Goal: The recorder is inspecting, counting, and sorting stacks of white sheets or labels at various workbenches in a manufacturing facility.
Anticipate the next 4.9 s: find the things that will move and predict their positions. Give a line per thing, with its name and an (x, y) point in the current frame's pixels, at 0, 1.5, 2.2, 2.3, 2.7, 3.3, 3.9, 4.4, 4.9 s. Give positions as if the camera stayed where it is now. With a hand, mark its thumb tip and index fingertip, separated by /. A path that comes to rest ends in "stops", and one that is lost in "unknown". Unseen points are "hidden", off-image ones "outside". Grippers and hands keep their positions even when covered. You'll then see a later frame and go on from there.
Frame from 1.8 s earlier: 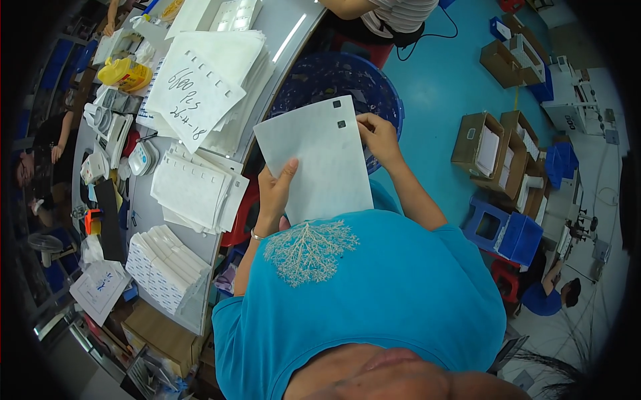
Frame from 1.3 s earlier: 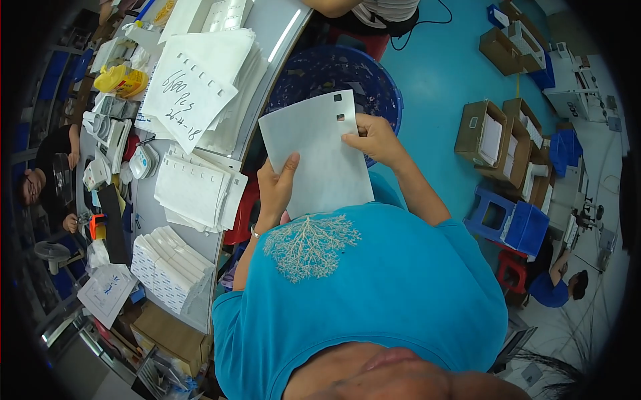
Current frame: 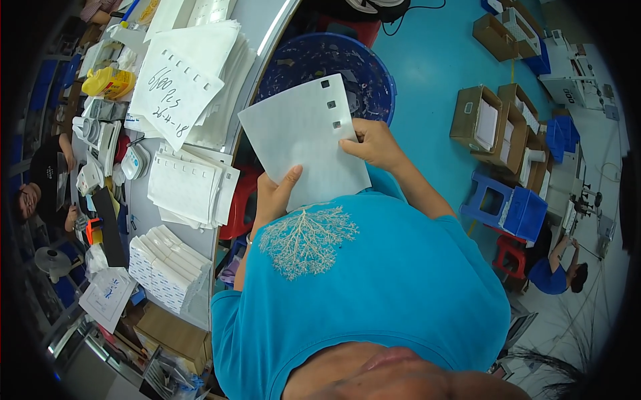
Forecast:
thin bunch of white sheets with square holes: (304, 142) (304, 142) (300, 140) (303, 139) (287, 138) (286, 140) (286, 160) (185, 183) (194, 175)
left hand: (298, 165)/(299, 161) (300, 164)/(297, 158) (295, 166)/(291, 159) (297, 168)/(292, 161) (282, 160)/(274, 150) (286, 166)/(280, 159) (273, 199)/(268, 195) (184, 218)/(173, 230) (186, 209)/(193, 211)
right hand: (342, 143)/(337, 134) (341, 154)/(341, 148) (354, 147)/(342, 144) (350, 153)/(341, 150) (362, 124)/(357, 116) (349, 156)/(345, 153) (327, 156)/(323, 153) (235, 161)/(228, 146) (202, 150)/(211, 132)

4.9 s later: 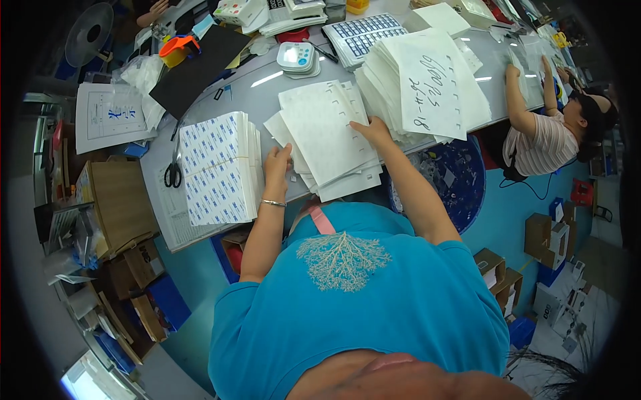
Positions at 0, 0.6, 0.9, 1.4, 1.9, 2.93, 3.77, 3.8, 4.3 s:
thick stack of white sheets with square holes: (324, 140) (324, 139) (318, 139) (318, 138) (316, 140) (317, 139) (297, 98) (298, 99) (318, 117)
left hand: (291, 146)/(289, 152) (297, 137)/(286, 135) (297, 141)/(292, 145) (300, 145)/(293, 146) (298, 147)/(288, 143) (293, 143)/(289, 142) (295, 124)/(276, 112) (293, 123)/(271, 110) (321, 137)/(275, 97)
right hand: (352, 124)/(365, 119) (342, 131)/(349, 127) (339, 135)/(344, 131) (337, 132)/(341, 128) (336, 133)/(337, 134) (336, 134)/(335, 133) (340, 129)/(343, 99) (341, 129)/(344, 97) (338, 130)/(350, 86)

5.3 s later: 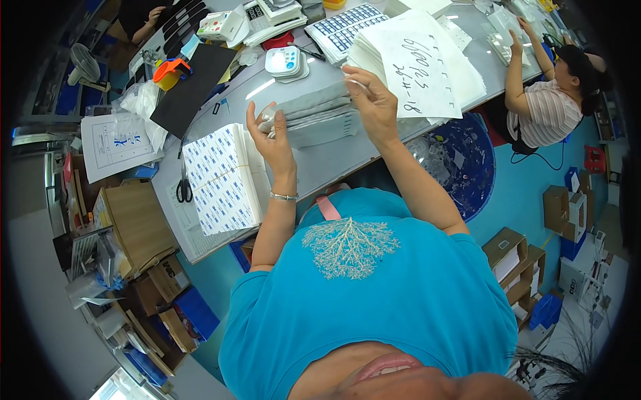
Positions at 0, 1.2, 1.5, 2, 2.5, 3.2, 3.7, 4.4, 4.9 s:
thick stack of white sheets with square holes: (312, 115) (316, 115) (315, 113) (312, 112) (335, 173) (344, 171) (352, 181) (350, 204) (440, 236)
white sheet with handwritten 6600 pcs: (419, 74) (419, 74) (419, 74) (419, 74) (419, 74) (414, 75) (417, 67) (417, 158) (449, 244)
left hand: (281, 113)/(255, 103) (280, 114)/(261, 99) (310, 129)/(272, 106) (306, 126)/(284, 115) (301, 168)/(303, 163) (321, 175)/(321, 165) (331, 183)/(332, 172) (364, 187)/(364, 170) (428, 220)/(435, 220)
right hand: (348, 86)/(343, 80) (344, 113)/(362, 69) (344, 117)/(346, 79) (337, 119)/(346, 89) (348, 152)/(353, 139) (453, 110)/(451, 119) (461, 93)/(459, 96) (463, 216)/(463, 202) (462, 289)/(466, 277)

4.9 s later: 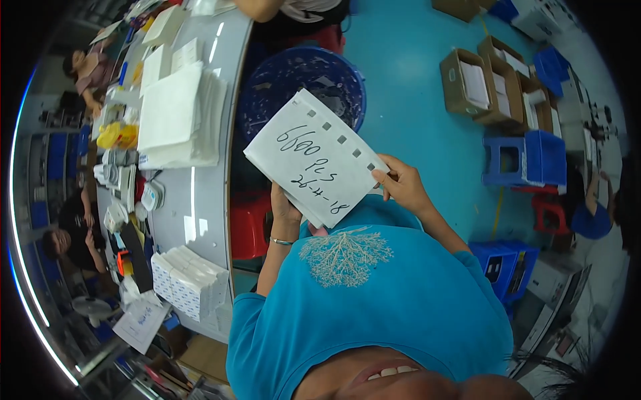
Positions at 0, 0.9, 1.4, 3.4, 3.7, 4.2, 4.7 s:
thick stack of white sheets with square holes: (314, 162) (443, 141) (448, 118) (491, 167) (498, 164) (540, 165) (566, 158)
white sheet with handwritten 6600 pcs: (316, 160) (449, 141) (456, 115) (488, 164) (495, 160) (541, 164) (569, 158)
left hand: (280, 170)/(296, 160) (414, 98)/(434, 114) (446, 98)/(444, 97) (488, 153)/(486, 157) (497, 150)/(495, 153) (539, 151)/(537, 155) (567, 149)/(564, 149)
right hand: (375, 172)/(370, 157) (468, 143)/(476, 134) (503, 108)/(496, 102) (414, 268)/(410, 266) (427, 268)/(423, 266) (485, 254)/(481, 254) (504, 247)/(499, 248)

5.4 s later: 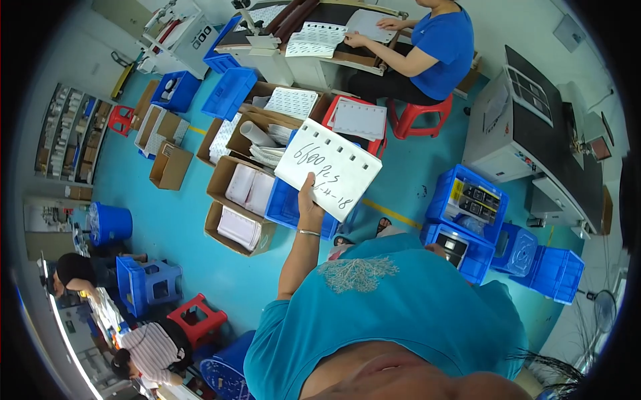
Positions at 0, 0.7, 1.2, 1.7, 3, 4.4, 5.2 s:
thick stack of white sheets with square holes: (329, 170) (314, 166) (325, 105) (315, 55) (344, 73) (346, 77) (345, 190)
white sheet with handwritten 6600 pcs: (327, 170) (313, 167) (324, 105) (315, 55) hidden hidden (345, 190)
left hand: (312, 174)/(317, 166) (301, 174)/(304, 170) (313, 112)/(315, 114) (315, 58)/(302, 62) (338, 78)/(345, 67) (342, 80)/(348, 72) (338, 198)/(328, 200)
right hand: (425, 247)/(424, 248) (376, 167)/(376, 177) (359, 76)/(353, 91) (362, 54)/(356, 69) (360, 64)/(350, 74) (363, 69)/(353, 78) (335, 167)/(324, 169)

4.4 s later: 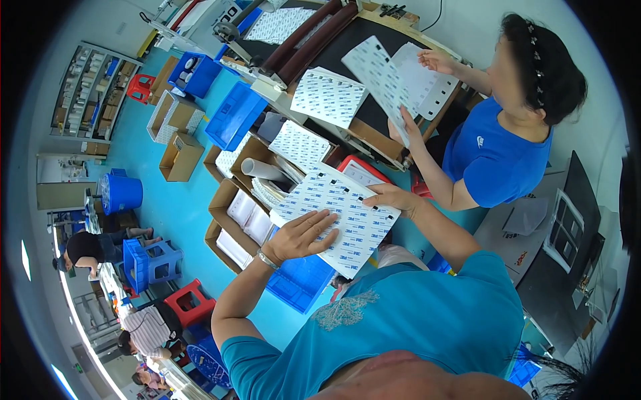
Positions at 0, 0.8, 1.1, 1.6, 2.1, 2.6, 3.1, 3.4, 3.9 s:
thick stack of white sheets with square holes: (337, 218) (305, 324) (295, 362) outside outside outside outside outside outside
white sheet with handwritten 6600 pcs: hidden (305, 324) (295, 362) outside outside outside outside outside outside
left hand: (325, 233)/(333, 229) (293, 337)/(291, 324) (283, 378)/(282, 365) outside outside outside outside outside outside
right hand: (365, 202)/(354, 197) (301, 306)/(295, 294) (287, 350)/(281, 339) outside/(268, 393) outside outside outside outside outside

